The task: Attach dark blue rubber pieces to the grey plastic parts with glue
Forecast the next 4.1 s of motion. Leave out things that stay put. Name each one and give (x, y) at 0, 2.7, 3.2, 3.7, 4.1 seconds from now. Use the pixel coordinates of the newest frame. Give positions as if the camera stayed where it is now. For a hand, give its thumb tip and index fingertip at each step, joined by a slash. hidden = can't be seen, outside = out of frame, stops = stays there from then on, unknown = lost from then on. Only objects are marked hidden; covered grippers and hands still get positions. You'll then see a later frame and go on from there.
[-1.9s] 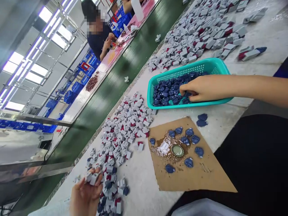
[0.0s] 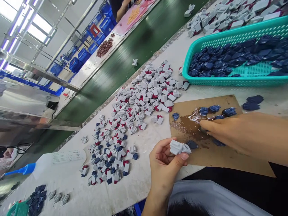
grey plastic part: hidden hidden hidden (102, 92) (98, 108)
pile of assembled grey and blue parts: (108, 161) (102, 169) (81, 176) (98, 167) (98, 167)
left hand: (190, 154)/(177, 140) (128, 152)/(126, 145) (105, 155)/(97, 143) (105, 89)/(103, 89) (99, 111)/(100, 110)

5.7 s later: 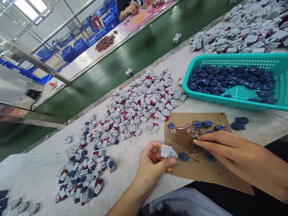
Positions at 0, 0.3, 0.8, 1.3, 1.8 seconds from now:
grey plastic part: (168, 152) (170, 154) (171, 161) (172, 164) (163, 164)
dark blue rubber piece: hidden hidden (190, 157) (183, 162) hidden
left hand: (179, 160)/(166, 152) (181, 163)/(169, 154) (183, 174)/(169, 161) (188, 180)/(170, 163) (168, 167)/(171, 166)
right hand: (211, 145)/(195, 142) (214, 148)/(197, 143) (193, 156)/(192, 152) (181, 166)/(182, 164) (166, 140)/(157, 146)

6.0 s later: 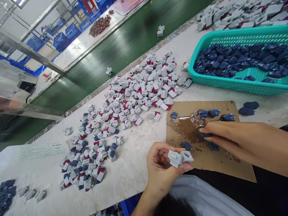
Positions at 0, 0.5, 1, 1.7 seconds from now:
grey plastic part: (180, 158) (193, 170) (198, 176) (211, 183)
dark blue rubber piece: (206, 134) (211, 164) (210, 171) hidden
left hand: (198, 170)/(175, 153) (213, 186)/(191, 162) (205, 185)/(197, 171) (211, 183)/(214, 184)
right hand: (211, 137)/(207, 137) (218, 166)/(209, 165) (204, 169)/(206, 179) (174, 127)/(172, 151)

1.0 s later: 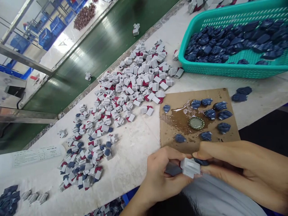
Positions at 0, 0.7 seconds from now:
grey plastic part: (190, 167) (199, 176)
left hand: (197, 175)/(188, 163) (199, 175)/(204, 175)
right hand: (196, 160)/(198, 169) (161, 121)/(163, 145)

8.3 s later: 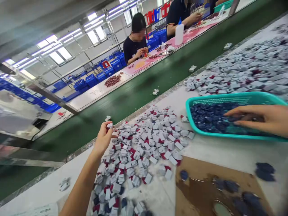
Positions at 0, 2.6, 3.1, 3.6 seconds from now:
grey plastic part: (110, 126) outside outside outside
dark blue rubber piece: (233, 118) hidden outside outside
left hand: (112, 127)/(112, 122) outside unknown

